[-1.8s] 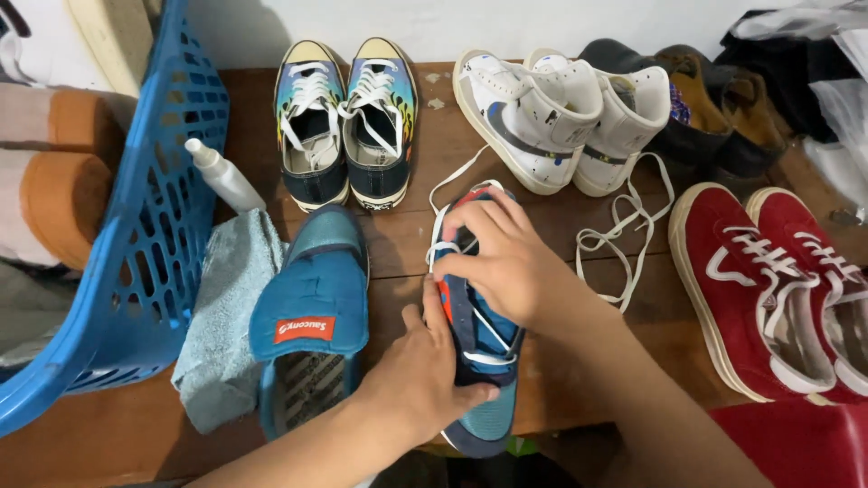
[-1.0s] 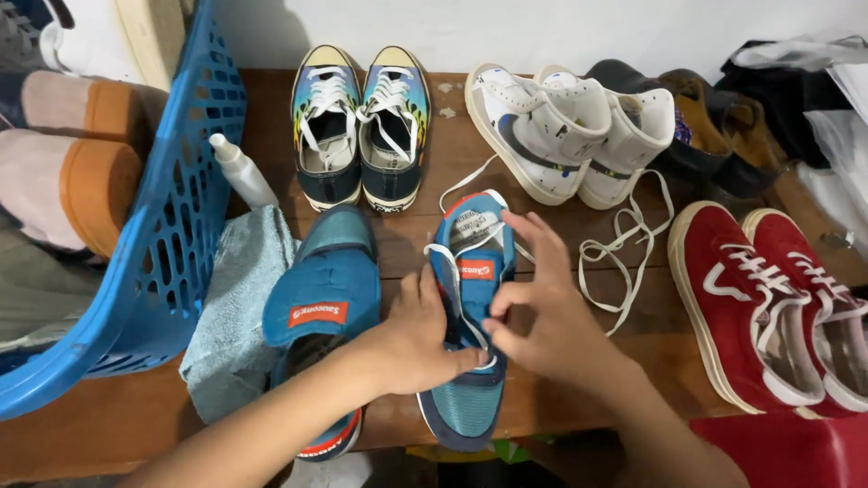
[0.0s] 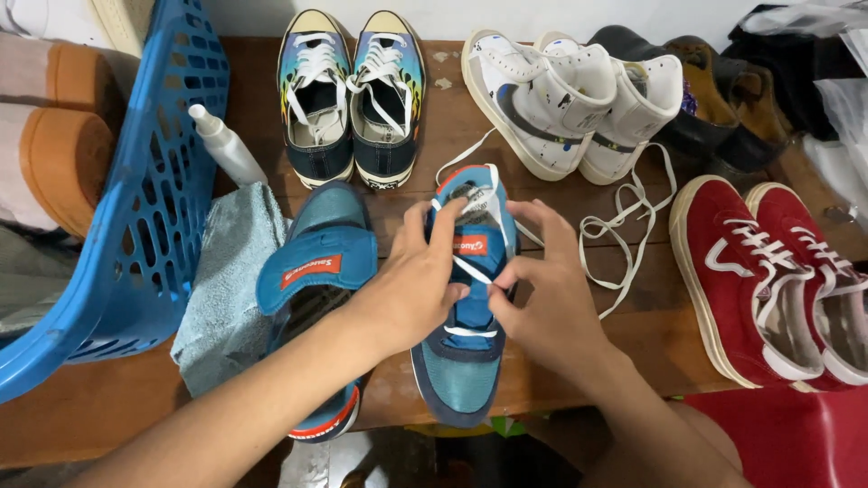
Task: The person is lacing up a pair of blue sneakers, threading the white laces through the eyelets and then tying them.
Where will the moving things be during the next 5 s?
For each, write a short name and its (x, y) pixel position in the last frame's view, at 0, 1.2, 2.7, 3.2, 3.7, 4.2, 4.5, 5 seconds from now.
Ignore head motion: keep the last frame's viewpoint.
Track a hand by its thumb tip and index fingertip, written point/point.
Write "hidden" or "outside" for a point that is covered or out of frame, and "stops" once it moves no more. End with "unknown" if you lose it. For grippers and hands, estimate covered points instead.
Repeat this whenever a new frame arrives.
blue Saucony sneaker: (467, 296) (468, 286) (481, 286) stops
white shoelace of the blue sneaker: (476, 278) (484, 320) (500, 324) (493, 323) (494, 322) (494, 314) (498, 321) (500, 328)
left hand: (460, 285)/(459, 201) (422, 330)/(446, 332) (481, 327)/(469, 328) (477, 331)/(472, 330) (474, 337)/(467, 339) (481, 343)/(482, 330) (490, 346)/(482, 331) (481, 338)/(472, 332)
right hand: (495, 292)/(500, 293) (502, 327)/(525, 346) (522, 325)/(533, 348) (511, 331)/(508, 320) (509, 322)/(527, 335) (545, 340)/(528, 334) (509, 318)/(521, 323) (514, 332)/(521, 345)

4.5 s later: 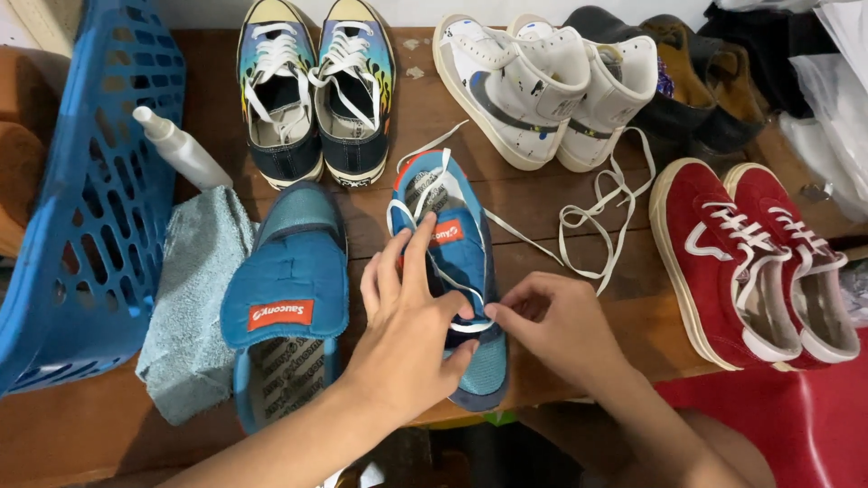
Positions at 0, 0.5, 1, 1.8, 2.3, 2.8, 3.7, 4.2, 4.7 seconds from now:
blue Saucony sneaker: (458, 277) (458, 280) (451, 278) (446, 277) stops
white shoelace of the blue sneaker: (475, 319) (476, 326) (462, 308) (456, 296) (453, 291) (445, 290) (456, 294) (457, 291) (452, 307)
left hand: (468, 344)/(459, 329) (458, 336)/(449, 331) (465, 352)/(442, 333) (430, 354)/(443, 289) (431, 326)/(430, 302) (427, 303)/(412, 323) (381, 326)/(409, 328) (378, 290)/(421, 276) (412, 276)/(421, 278)
right hand: (488, 313)/(500, 317) (492, 328)/(500, 340) (466, 301)/(482, 312) (489, 284)/(491, 282) (439, 323)/(457, 318) (451, 304)/(449, 316) (465, 279)/(456, 278) (464, 270)/(469, 281) (436, 285)/(455, 294)

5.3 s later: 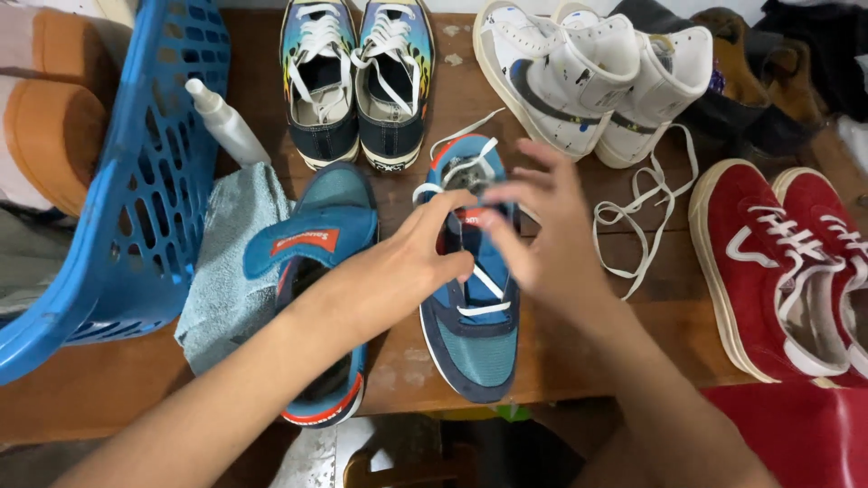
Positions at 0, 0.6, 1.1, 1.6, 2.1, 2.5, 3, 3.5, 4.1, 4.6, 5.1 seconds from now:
blue Saucony sneaker: (473, 268) (509, 232) (536, 317) (534, 324) (520, 306) (488, 279) (482, 285) (477, 282) (518, 332) stops
white shoelace of the blue sneaker: (484, 285) (482, 222) (507, 313) (512, 302) (504, 273) (512, 247) (498, 267) (515, 240) (534, 242) (652, 195) (549, 221)
left hand: (447, 261)/(465, 260) (491, 343)/(439, 191) (439, 352)/(514, 244) (455, 354)/(515, 248) (408, 295)/(492, 230) (501, 297)/(447, 214) (454, 271)/(468, 249) (480, 179)/(475, 216) (544, 92)/(545, 132) (705, 245)/outside (475, 224)/(527, 214)
right hand: (488, 219)/(489, 205) (556, 237)/(533, 247) (727, 364)/(722, 356) (578, 287)/(555, 276) (578, 281)/(555, 268) (528, 296)/(559, 318) (501, 303)/(526, 303) (612, 289)/(616, 307) (613, 247)/(601, 233) (514, 292)/(522, 287) (652, 289)/(632, 312)

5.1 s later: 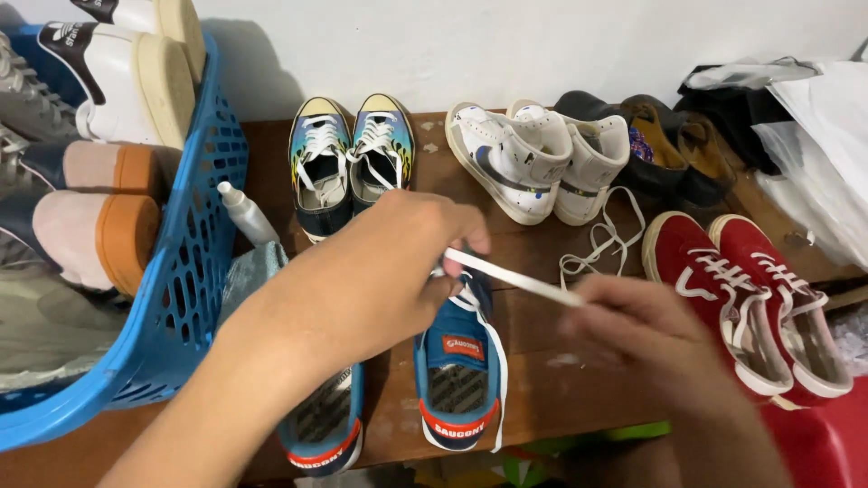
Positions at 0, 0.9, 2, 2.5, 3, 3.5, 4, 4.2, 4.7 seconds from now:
white shoelace of the blue sneaker: (495, 272) (489, 332) (488, 314) (508, 288) (468, 263) (444, 267) (456, 285) (453, 279) (443, 285)
left hand: (439, 278)/(477, 268) (438, 307)/(449, 302) (476, 284)/(481, 304) (489, 264)/(484, 285) (441, 238)/(459, 258) (411, 237)/(416, 231) (442, 262)/(439, 282) (431, 270)/(427, 284) (422, 259)/(418, 274)
right hand: (578, 319)/(570, 339) (758, 342)/(748, 357) (484, 300)/(486, 317) (510, 280)/(507, 313) (472, 275)/(465, 310) (472, 281)/(483, 318) (469, 292)/(477, 328) (469, 296)/(472, 330) (466, 300)/(474, 335)

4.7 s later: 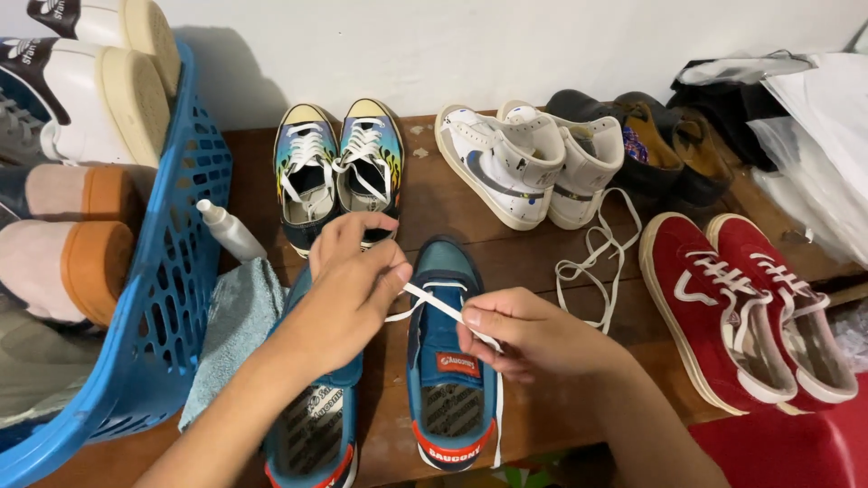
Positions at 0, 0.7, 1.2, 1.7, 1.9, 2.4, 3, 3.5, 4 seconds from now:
white shoelace of the blue sneaker: (437, 302) (458, 323) (451, 301) (456, 309) (457, 309) (463, 308) (465, 309) (479, 299) (465, 297)
left hand: (413, 276)/(410, 292) (450, 325)/(458, 320) (426, 290)/(440, 288) (443, 302)/(446, 301) (445, 308)/(449, 307) (455, 299)/(448, 302) (462, 302)/(456, 305) (422, 307)/(427, 266) (420, 308)/(426, 267)
right hand: (461, 318)/(470, 354) (466, 315)/(479, 357) (483, 362)/(480, 365) (457, 314)/(457, 323) (459, 312)/(456, 319) (486, 320)/(477, 287) (487, 318)/(475, 294) (555, 305)/(561, 309) (494, 309)/(491, 304)

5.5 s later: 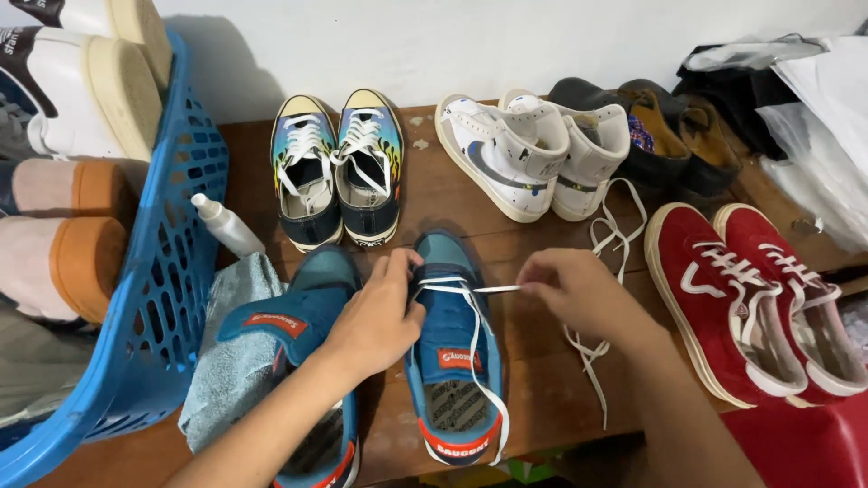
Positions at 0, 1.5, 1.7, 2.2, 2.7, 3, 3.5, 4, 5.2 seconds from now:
white shoelace of the blue sneaker: (471, 291) (464, 303) (465, 300) (465, 299) (461, 315) (457, 306) (456, 304) (463, 302) (457, 289)
left hand: (412, 305)/(420, 266) (448, 293)/(443, 285) (450, 292)/(447, 291) (451, 289)/(442, 289) (449, 286)/(439, 296) (447, 292)/(440, 295) (443, 294)/(434, 295) (449, 289)/(439, 291) (398, 236)/(415, 183)
right hand: (524, 297)/(519, 291) (469, 305)/(469, 300) (476, 303)/(473, 299) (474, 300)/(476, 303) (474, 299)/(475, 302) (467, 300)/(470, 303) (465, 303)/(467, 306) (486, 300)/(490, 312) (498, 306)/(506, 316)

